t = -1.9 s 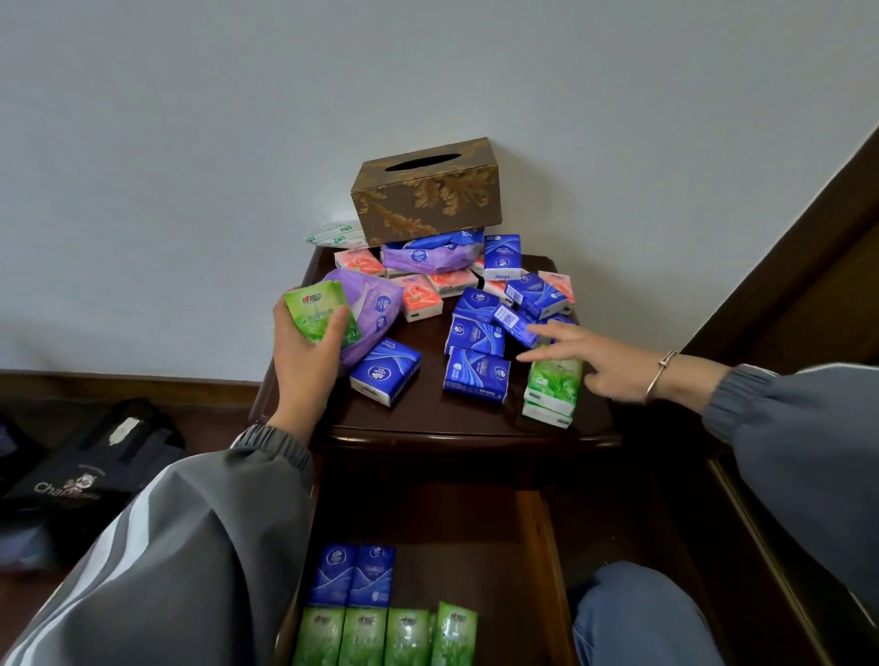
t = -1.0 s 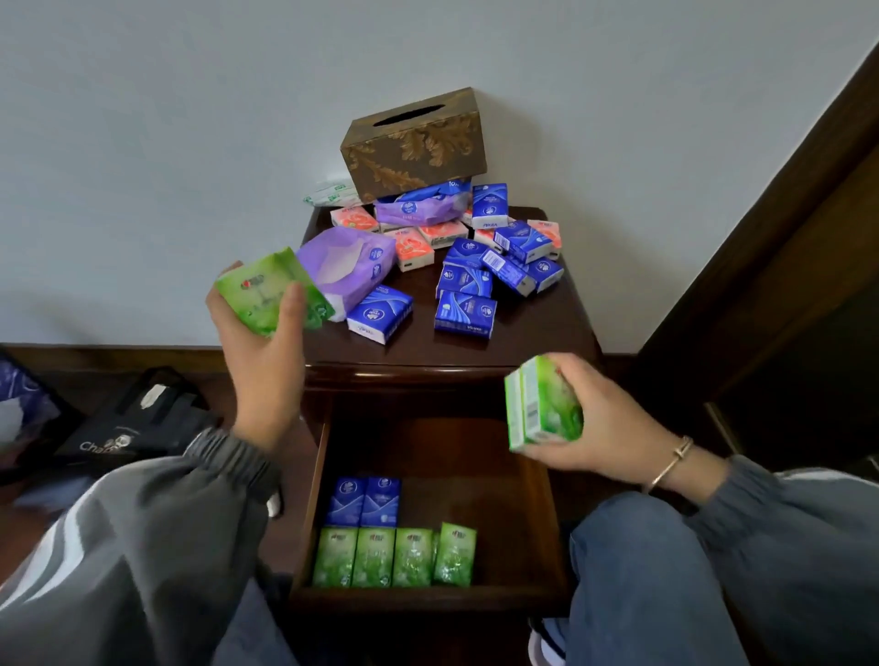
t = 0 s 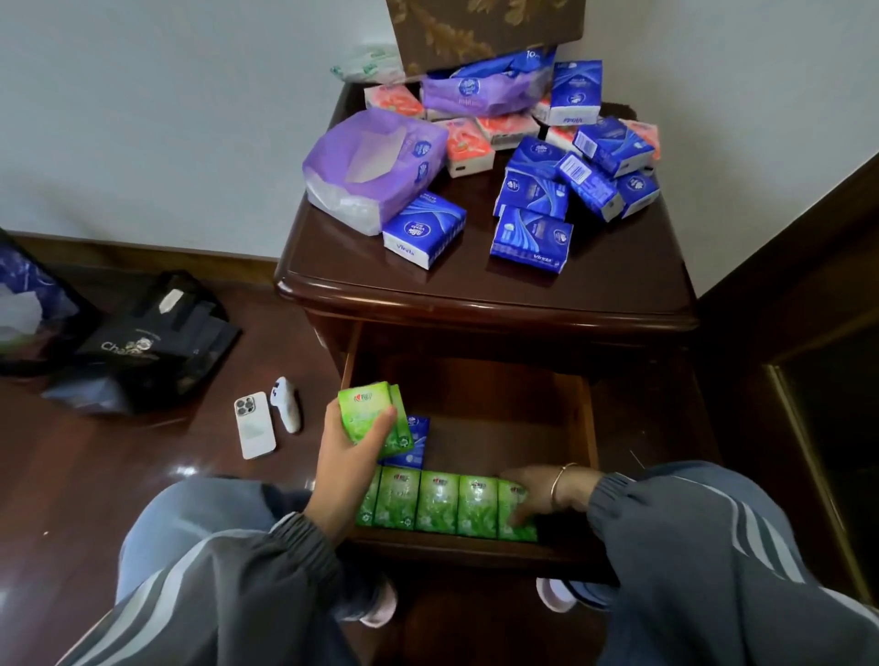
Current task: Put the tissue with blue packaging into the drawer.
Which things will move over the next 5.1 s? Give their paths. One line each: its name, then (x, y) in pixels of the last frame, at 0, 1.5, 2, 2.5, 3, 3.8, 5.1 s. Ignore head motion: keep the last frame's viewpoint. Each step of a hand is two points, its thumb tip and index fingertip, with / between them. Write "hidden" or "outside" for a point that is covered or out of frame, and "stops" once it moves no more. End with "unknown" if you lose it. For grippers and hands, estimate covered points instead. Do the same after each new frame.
green tissue packs: (374, 416) (559, 486) (554, 512) (554, 518) (548, 506) stops
left hand: (389, 410)/(372, 396) (480, 517)/(470, 477) (477, 515)/(468, 483) (474, 516)/(466, 484) (449, 391)/(455, 372) (445, 266)/(401, 221) (434, 217)/(414, 218)
right hand: (507, 518)/(499, 467) (543, 476)/(566, 464) (555, 495)/(539, 457) (543, 501)/(537, 484) (616, 365)/(594, 329) (542, 265)/(564, 247) (585, 212)/(609, 178)

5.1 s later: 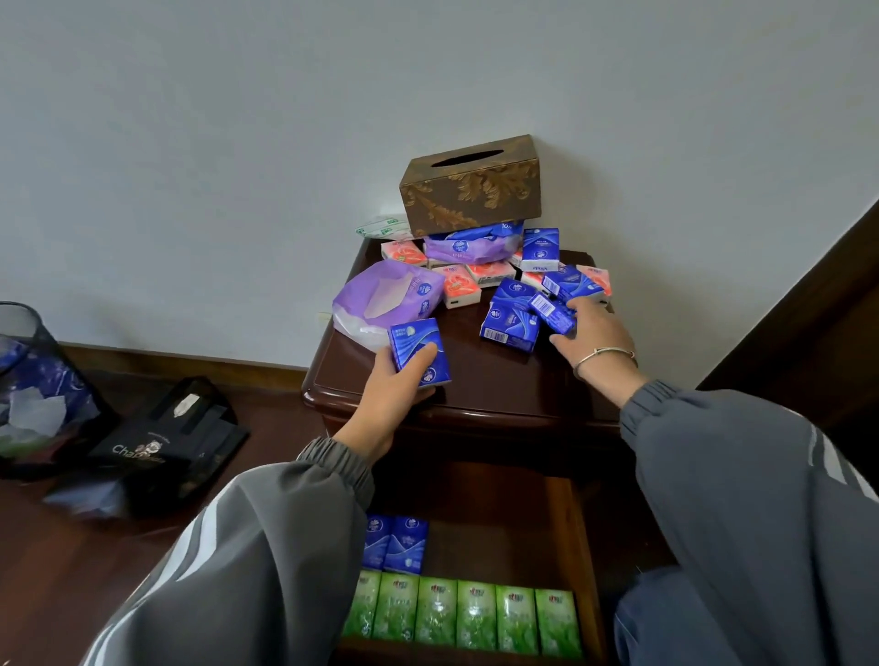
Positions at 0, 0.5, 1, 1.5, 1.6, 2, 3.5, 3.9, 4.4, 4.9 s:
blue tissue pack: (419, 353) (415, 355) (414, 356) (415, 357) (415, 356) (410, 355) (333, 508) (322, 504) (348, 518) (452, 583)
blue tissue pack: (554, 314) (566, 322) (512, 318) (507, 320) (508, 324) (507, 334) (448, 547) (443, 546) stops
blue tissue pack: (510, 327) (510, 327) (510, 327) (510, 327) (510, 327) (505, 352) hidden hidden hidden hidden
left hand: (433, 343)/(418, 341) (427, 345)/(416, 340) (426, 347)/(416, 340) (425, 348)/(415, 340) (426, 348)/(415, 340) (421, 348)/(411, 342) (338, 497)/(348, 493) (331, 493)/(339, 489) (358, 507)/(363, 502) (439, 586)/(420, 551)
right hand: (554, 337)/(570, 311) (586, 308)/(585, 312) (525, 304)/(536, 309) (512, 309)/(515, 305) (509, 320)/(514, 304) (502, 346)/(527, 291) (441, 525)/(462, 503) (435, 506)/(448, 511) (408, 487)/(403, 494) (454, 574)/(455, 550)

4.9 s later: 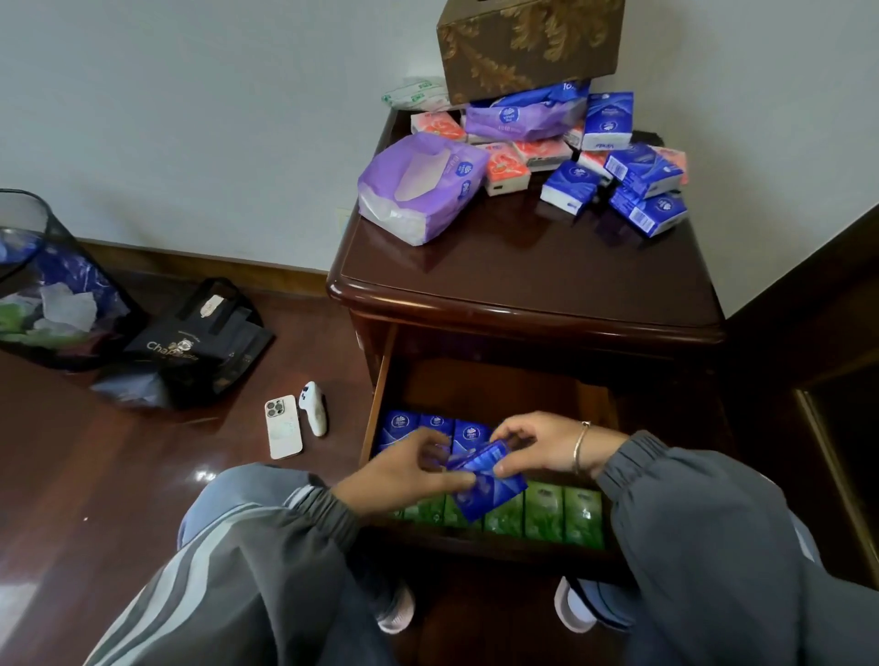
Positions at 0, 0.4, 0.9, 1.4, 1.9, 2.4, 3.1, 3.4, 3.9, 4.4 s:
blue tissue pack: (485, 479) (515, 444) stops
pair of blue tissue packs: (646, 188) (646, 188) (646, 188) (646, 188) (646, 188) (646, 188) (654, 211) (661, 218) (646, 173) (519, 247)
blue tissue pack: (607, 121) (607, 121) (607, 121) (607, 121) (607, 121) (607, 121) (611, 131) (612, 141) stops
left hand: (474, 482)/(453, 449) (388, 437)/(373, 432) (388, 434)/(373, 432) (387, 433)/(373, 432) (451, 324)/(461, 313) (607, 190)/(596, 151) (644, 229)/(671, 165) (666, 242)/(668, 180) (669, 195)/(638, 157) (539, 263)/(508, 222)
right hand: (488, 471)/(489, 450) (519, 441)/(519, 462) (516, 454)/(534, 450) (510, 428)/(513, 422) (668, 296)/(680, 266) (638, 272)/(663, 243) (665, 281)/(680, 259) (671, 284)/(693, 262) (679, 287)/(697, 268) (665, 274)/(676, 244)

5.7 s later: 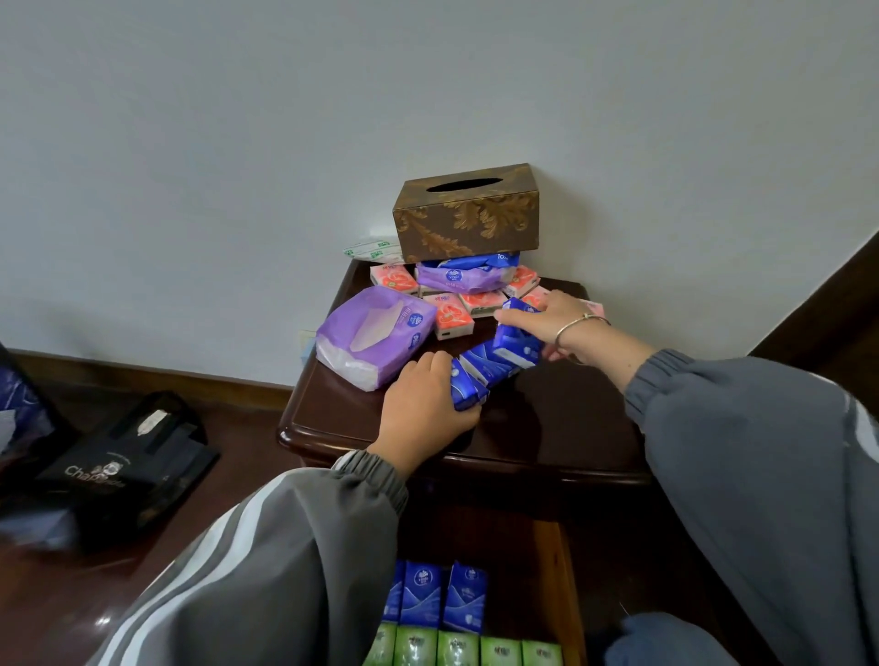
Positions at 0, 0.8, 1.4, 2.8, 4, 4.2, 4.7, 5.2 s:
pair of blue tissue packs: (464, 384) (440, 388) (397, 545) (372, 577) (464, 581) (457, 594) (487, 643) (532, 596)
blue tissue pack: (518, 336) (492, 365) (538, 616) (501, 606) stops
blue tissue pack: (486, 363) (480, 382) (525, 634) hidden hidden hidden hidden hidden
left hand: (485, 400)/(450, 371) (457, 403)/(425, 368) (429, 572)/(405, 520) (394, 588)/(371, 566) (449, 584)/(454, 591) (442, 591)/(452, 579) (459, 640)/(437, 578) (341, 606)/(311, 575)
right hand: (493, 310)/(528, 319) (506, 392)/(478, 349) (559, 632)/(522, 579) (465, 551)/(462, 542) (478, 582)/(475, 554) (473, 604)/(471, 562) (488, 645)/(487, 600) (525, 584)/(545, 575)

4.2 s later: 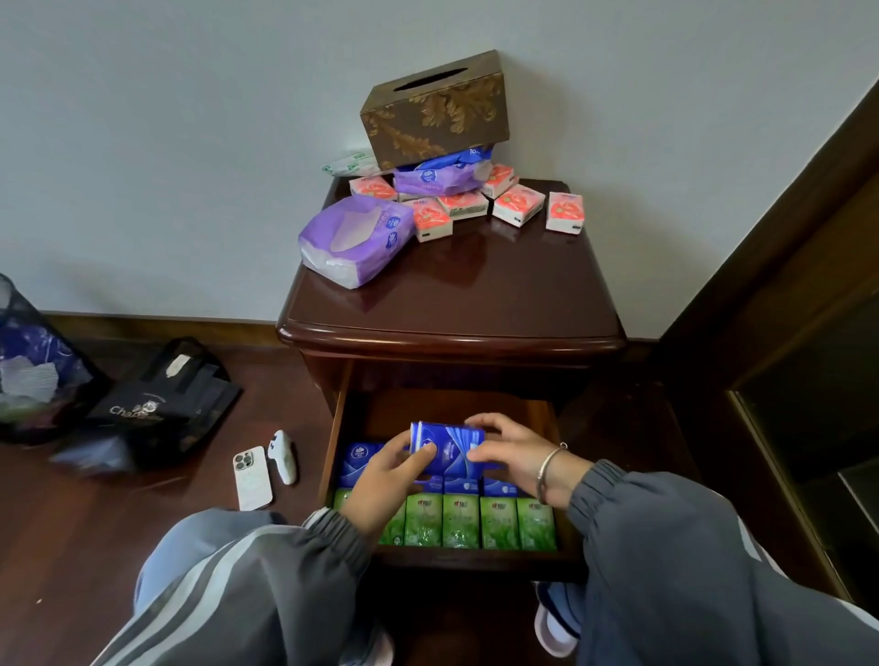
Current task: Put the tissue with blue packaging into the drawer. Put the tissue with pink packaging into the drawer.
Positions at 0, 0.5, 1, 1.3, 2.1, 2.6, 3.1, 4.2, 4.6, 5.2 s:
pair of blue tissue packs: (448, 449) (479, 487) (525, 463) (519, 469) (530, 477) stops
pink tissue pack: (431, 218) (431, 218) (431, 218) (431, 218) (431, 218) (431, 218) (431, 218) (451, 262) (452, 274) (443, 267)
pink tissue pack: (564, 213) (564, 213) (564, 213) (564, 213) (564, 213) (564, 213) (564, 213) (556, 250) (554, 252) (458, 262)
left hand: (434, 446)/(443, 437) (452, 483)/(433, 445) (355, 477)/(328, 457) (358, 479)/(326, 461) (357, 478)/(326, 460) (355, 483)/(328, 462) (284, 356)/(292, 342) (455, 257)/(448, 264) (460, 279)/(438, 271) (455, 242)/(441, 250)
right hand: (463, 456)/(461, 426) (478, 488)/(477, 457) (516, 452)/(535, 445) (522, 458)/(527, 452) (522, 454)/(508, 431) (522, 466)/(505, 433) (564, 331)/(540, 316) (563, 255)/(565, 254) (542, 259)/(564, 250) (484, 231)/(476, 245)

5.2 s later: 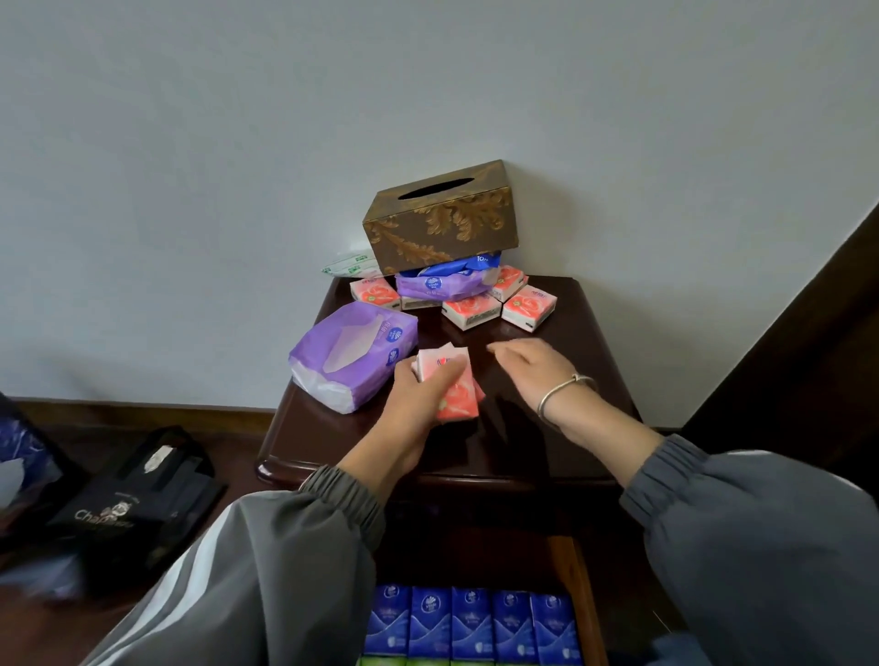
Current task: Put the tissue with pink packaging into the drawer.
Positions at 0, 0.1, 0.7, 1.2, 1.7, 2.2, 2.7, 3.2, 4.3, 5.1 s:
pink tissue pack: (449, 384) (440, 388) (440, 394) (438, 392) (435, 389) (425, 391) (404, 413) (407, 410) (338, 631) (300, 659)
pink tissue pack: (466, 380) (461, 381) (458, 377) (458, 377) (454, 377) (442, 377) (423, 400) (425, 397) (375, 636) outside
pink tissue pack: (529, 308) (529, 308) (520, 317) (550, 360) (570, 393) (556, 394) (520, 343) (521, 342) (586, 584) (527, 600)
pink tissue pack: (507, 283) (507, 283) (506, 283) (518, 321) (517, 358) (517, 358) (517, 358) (509, 361) (547, 621) (502, 621)
pink tissue pack: (471, 310) (471, 310) (471, 310) (482, 335) (496, 368) (465, 390) stops
left hand: (463, 364)/(447, 365) (449, 366)/(441, 366) (451, 370)/(436, 353) (448, 364)/(433, 352) (444, 362)/(423, 355) (432, 365)/(410, 358) (412, 388)/(397, 376) (413, 386)/(396, 376) (358, 615)/(371, 580) (319, 627)/(316, 628)
right hand: (495, 350)/(486, 361) (506, 332)/(516, 312) (479, 317)/(504, 276) (513, 368)/(532, 317) (525, 402)/(552, 324) (553, 429)/(563, 368) (552, 368)/(500, 318) (506, 350)/(526, 323) (576, 596)/(537, 589) (509, 599)/(509, 604)

